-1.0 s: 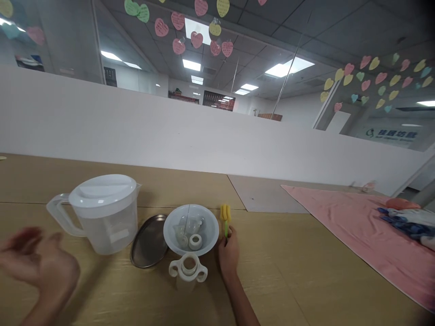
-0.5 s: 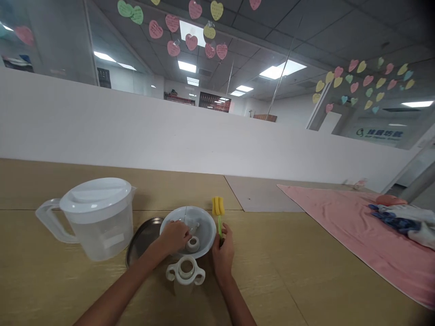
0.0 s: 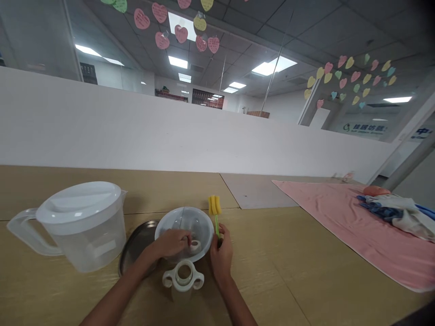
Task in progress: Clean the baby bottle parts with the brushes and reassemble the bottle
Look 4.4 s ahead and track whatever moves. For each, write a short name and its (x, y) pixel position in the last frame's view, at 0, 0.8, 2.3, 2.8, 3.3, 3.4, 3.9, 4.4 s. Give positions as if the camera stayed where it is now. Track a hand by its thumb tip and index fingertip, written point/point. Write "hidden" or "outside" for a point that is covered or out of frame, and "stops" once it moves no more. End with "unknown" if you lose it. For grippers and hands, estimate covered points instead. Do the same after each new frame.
yellow sponge brush with green handle: (215, 210) (202, 218) (200, 218) (195, 220) (194, 220) (194, 219) (199, 215) (202, 214)
clear straw with white weighted ball: hidden (175, 229) (182, 217) (158, 249) (131, 263) (131, 266) (136, 250) hidden
clear dome bottle cap: (193, 226) (193, 226) (193, 226) (193, 226) (193, 226) (193, 226) (182, 225) (182, 218)
left hand: (184, 242)/(190, 247) (187, 207)/(189, 213) (184, 215)/(184, 220) (167, 219)/(165, 226) (147, 230)/(149, 231) (150, 229)/(151, 232) (182, 236)/(188, 221) (182, 221)/(184, 205)
right hand: (216, 235)/(218, 226) (210, 246)/(207, 233) (209, 247)/(206, 233) (207, 248)/(204, 235) (207, 247)/(203, 234) (207, 246)/(204, 234) (210, 244)/(207, 232) (211, 242)/(209, 231)

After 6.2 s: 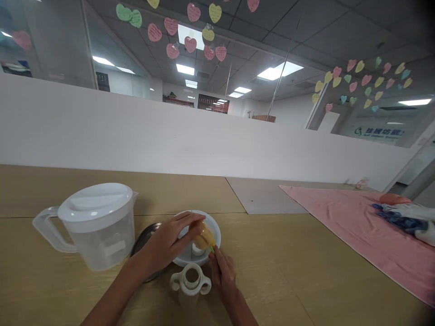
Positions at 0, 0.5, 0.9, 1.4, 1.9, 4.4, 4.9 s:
yellow sponge brush with green handle: (207, 239) (209, 244) (209, 243) (208, 236) (214, 250) (210, 227) (210, 225)
clear dome bottle cap: (197, 230) (200, 238) (202, 240) (199, 231) (204, 246) (158, 246) hidden
left hand: (200, 227)/(206, 220) (209, 248)/(207, 230) (206, 249)/(211, 229) (200, 241)/(207, 218) (210, 260)/(215, 233) (172, 230)/(178, 226) (185, 224)/(186, 224)
right hand: (214, 258)/(213, 244) (215, 258)/(213, 246) (216, 257)/(215, 244) (215, 251)/(213, 242) (218, 258)/(216, 258) (216, 246)/(215, 251) (215, 245)/(214, 253)

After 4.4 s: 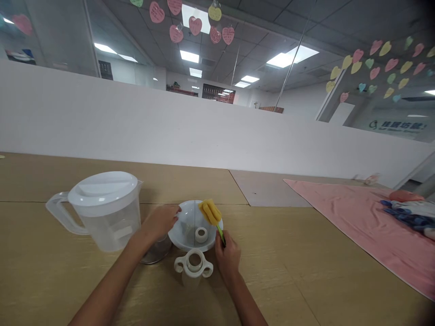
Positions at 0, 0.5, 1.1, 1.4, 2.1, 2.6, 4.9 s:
clear silicone nipple: hidden (189, 210) (200, 210) (195, 203) (193, 203) (192, 209) hidden
left hand: (175, 218)/(181, 215) (189, 213)/(189, 213) (200, 211)/(197, 215) (194, 203)/(192, 207) (195, 206)/(194, 208) (193, 207)/(193, 207) unknown

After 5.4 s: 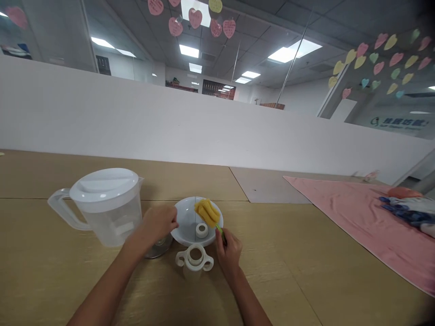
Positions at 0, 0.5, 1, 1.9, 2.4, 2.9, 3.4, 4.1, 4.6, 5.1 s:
yellow sponge brush with green handle: (210, 216) (212, 215) (224, 210) (211, 215) (211, 213) (212, 214) (231, 209) (197, 215) stops
baby bottle with white handles: (194, 262) (194, 262) (194, 262) (194, 262) (194, 262) (194, 262) (203, 268) (172, 199) (173, 195) (178, 199)
white screw collar ring: (202, 230) (202, 229) (203, 212) (163, 219) (156, 237) (160, 241) stops
left hand: (175, 222)/(172, 226) (194, 233)/(201, 232) (200, 217)/(199, 219) (167, 214)/(174, 204) (157, 237)/(161, 233) unknown
right hand: (218, 233)/(217, 235) (220, 232)/(218, 236) (226, 229)/(224, 237) (218, 231)/(217, 236) (218, 231)/(218, 235) (219, 231)/(218, 234) (229, 232)/(231, 224) (216, 235)/(213, 227) stops

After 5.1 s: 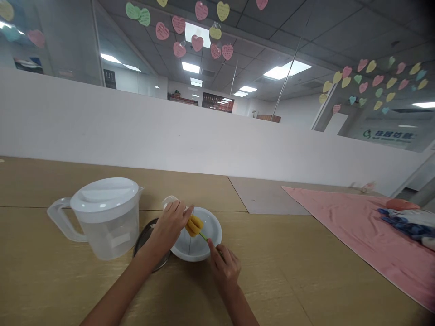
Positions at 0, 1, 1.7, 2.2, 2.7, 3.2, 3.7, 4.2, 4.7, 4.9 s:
yellow sponge brush with green handle: (196, 227) (194, 229) (194, 231) (199, 235) (190, 225) (229, 208) (225, 220) stops
baby bottle with white handles: (176, 209) (177, 212) (178, 215) (186, 219) (174, 209) (163, 204) (169, 203) (199, 246) (197, 277) (196, 274)
left hand: (180, 215)/(192, 207) (177, 218)/(193, 210) (182, 221)/(195, 214) (191, 229)/(204, 222) (172, 218)/(193, 210) (162, 212)/(180, 200) (169, 215)/(188, 207) (200, 255)/(203, 214) (195, 292)/(200, 265) (192, 292)/(198, 262)
right hand: (215, 249)/(209, 240) (212, 250)/(207, 241) (213, 251)/(205, 241) (210, 249)/(206, 239) (207, 249)/(205, 241) (229, 238)/(232, 230) (227, 242)/(228, 232) (220, 242)/(224, 232) (218, 243)/(220, 234) (218, 243)/(220, 234)

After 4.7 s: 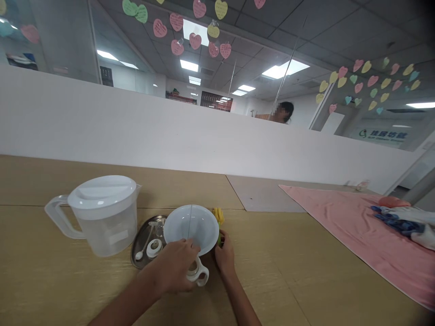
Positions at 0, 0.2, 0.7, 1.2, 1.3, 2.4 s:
thin wire straw brush: (190, 224) (190, 224) (189, 226) (198, 223) (206, 220) (224, 240)
left hand: (192, 286)/(197, 260) (189, 286)/(195, 258) (189, 231)/(190, 231) (189, 229)/(194, 231) (194, 226)/(199, 229) (158, 234)/(157, 230)
right hand: (215, 239)/(218, 231) (215, 239)/(217, 231) (215, 243)/(214, 236) (222, 236)/(221, 231) (220, 236)/(217, 232) (220, 244)/(216, 241)

